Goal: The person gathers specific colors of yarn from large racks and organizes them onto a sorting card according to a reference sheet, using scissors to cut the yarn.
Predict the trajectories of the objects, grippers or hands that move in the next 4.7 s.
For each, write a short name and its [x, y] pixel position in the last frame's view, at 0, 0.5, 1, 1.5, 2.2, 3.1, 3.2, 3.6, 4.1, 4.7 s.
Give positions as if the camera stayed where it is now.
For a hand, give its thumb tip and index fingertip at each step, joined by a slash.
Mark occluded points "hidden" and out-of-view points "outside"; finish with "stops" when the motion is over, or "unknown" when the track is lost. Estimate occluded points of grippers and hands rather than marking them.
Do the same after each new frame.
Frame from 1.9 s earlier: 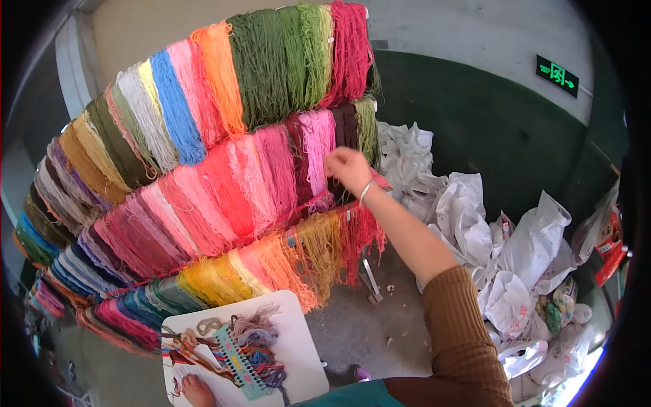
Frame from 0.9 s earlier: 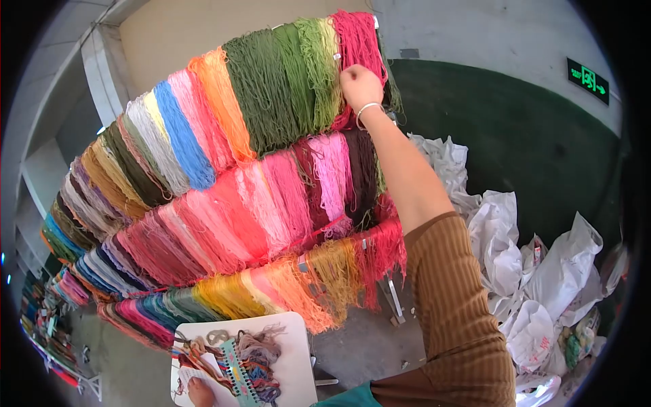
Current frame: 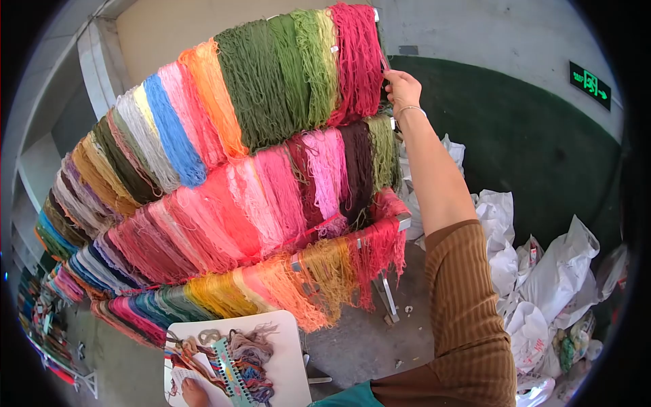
crimson yarn strand: [384, 63] [386, 68] [384, 64] [387, 67] [389, 70] [419, 122] hidden hidden hidden hidden
right hand: [383, 71]/[384, 72] [380, 80]/[382, 82] [381, 78]/[383, 77] [391, 84]/[391, 82] [399, 84]/[397, 85] [453, 303]/[454, 302] [460, 352]/[462, 350] [429, 380]/[432, 381] [356, 357]/[356, 357] [374, 374]/[377, 375]

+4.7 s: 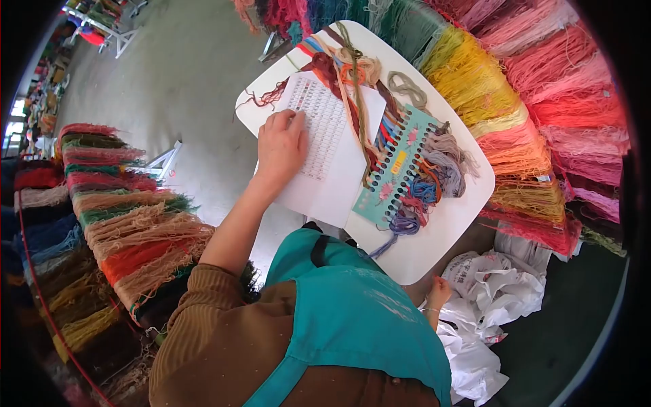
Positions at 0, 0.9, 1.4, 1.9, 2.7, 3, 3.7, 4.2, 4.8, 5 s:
crimson yarn strand: hidden hidden [491, 259] [498, 306] [522, 296] [501, 287] [431, 257] [416, 250] stops
left hand: [303, 133]/[303, 115] [308, 128]/[316, 112] [478, 239]/[491, 236] [530, 300]/[524, 297] [551, 309]/[550, 303] [532, 296]/[534, 295] [388, 205]/[393, 194] [362, 197]/[368, 194] [354, 187]/[354, 191] [364, 204]/[364, 211]
right hand: [435, 277]/[433, 278] [427, 286]/[425, 286] [515, 283]/[515, 280] [517, 320]/[518, 316] [455, 282]/[465, 277] [515, 300]/[547, 263] [393, 218]/[398, 212] [378, 202]/[383, 199] [370, 200]/[377, 198] [367, 196]/[377, 195]

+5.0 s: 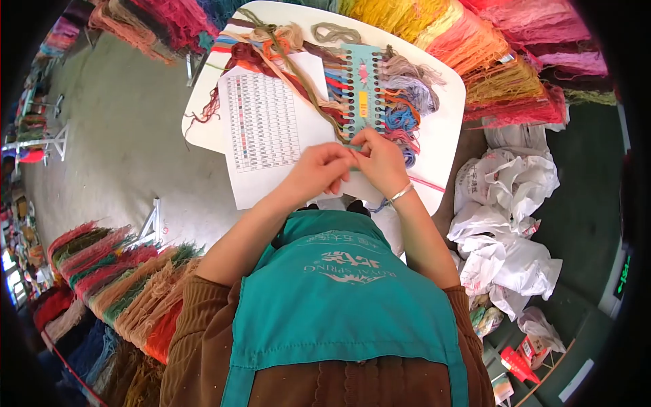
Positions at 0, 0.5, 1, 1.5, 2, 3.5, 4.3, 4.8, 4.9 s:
crimson yarn strand: [419, 181] [426, 186] [251, 125] [290, 81] [299, 78] [299, 78] [299, 78] hidden hidden
left hand: [349, 159]/[352, 166] [356, 152]/[352, 161] [161, 105]/[152, 117] [187, 7]/outside [231, 112]/[236, 105] [239, 125]/[244, 107] [246, 124]/[261, 103] [263, 111]/[262, 107] [265, 110]/[263, 107]
right hand: [347, 151]/[357, 146] [355, 144]/[359, 142] [358, 145]/[363, 141] [361, 142]/[365, 140] [361, 139]/[363, 139] [362, 139]/[363, 139] [361, 139]/[363, 140] [443, 110]/[437, 112] [500, 105]/[495, 106]

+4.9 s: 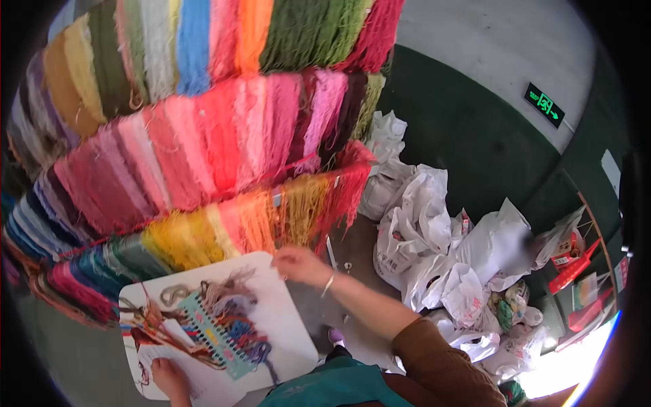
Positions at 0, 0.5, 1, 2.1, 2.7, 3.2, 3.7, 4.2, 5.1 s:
light pink yarn strand: hidden hidden [395, 29] [418, 38] [415, 39] [414, 39] [413, 40] [413, 38] [395, 91]
left hand: [170, 366]/[168, 365] [194, 362]/[180, 357] [210, 363]/[195, 358] [384, 91]/[387, 82] [417, 46]/[413, 48] [413, 44]/[408, 47] [413, 44]/[407, 49] [402, 36]/[405, 22] [401, 9]/outside
right hand: [274, 264]/[274, 267] [401, 61]/[399, 61] [397, 38]/[394, 38] [424, 53]/[422, 55] [420, 53]/[417, 55] [419, 53]/[416, 55] [417, 53]/[414, 56] [416, 55]/[412, 56] [412, 146]/[409, 148]

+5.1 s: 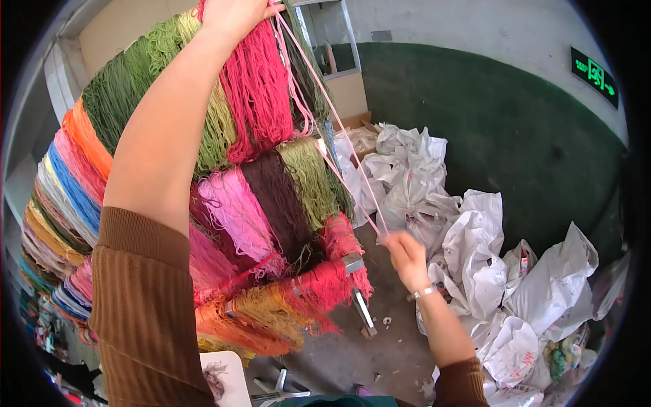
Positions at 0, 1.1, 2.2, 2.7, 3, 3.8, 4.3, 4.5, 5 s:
light pink yarn strand: [351, 151] [343, 223] [423, 145] [383, 157] [356, 152] [334, 170] [279, 209] [281, 213] [315, 252]
left hand: [282, 9]/outside [279, 7]/outside outside outside outside outside outside outside unknown
right hand: [389, 243]/[384, 246] [381, 345]/[377, 341] [483, 279]/[473, 281] [460, 229]/[452, 232] [433, 237]/[427, 242] [415, 259]/[410, 258] [364, 317]/[365, 316] [358, 315]/[360, 315] unknown

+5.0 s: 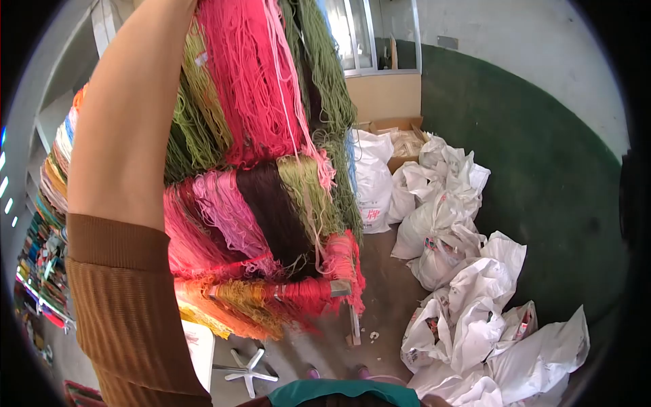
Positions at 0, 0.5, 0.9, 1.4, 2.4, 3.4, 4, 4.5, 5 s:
light pink yarn strand: [298, 275] [322, 315] [339, 341] [249, 390] [172, 394] [178, 397] [172, 397] [160, 381] [131, 383]

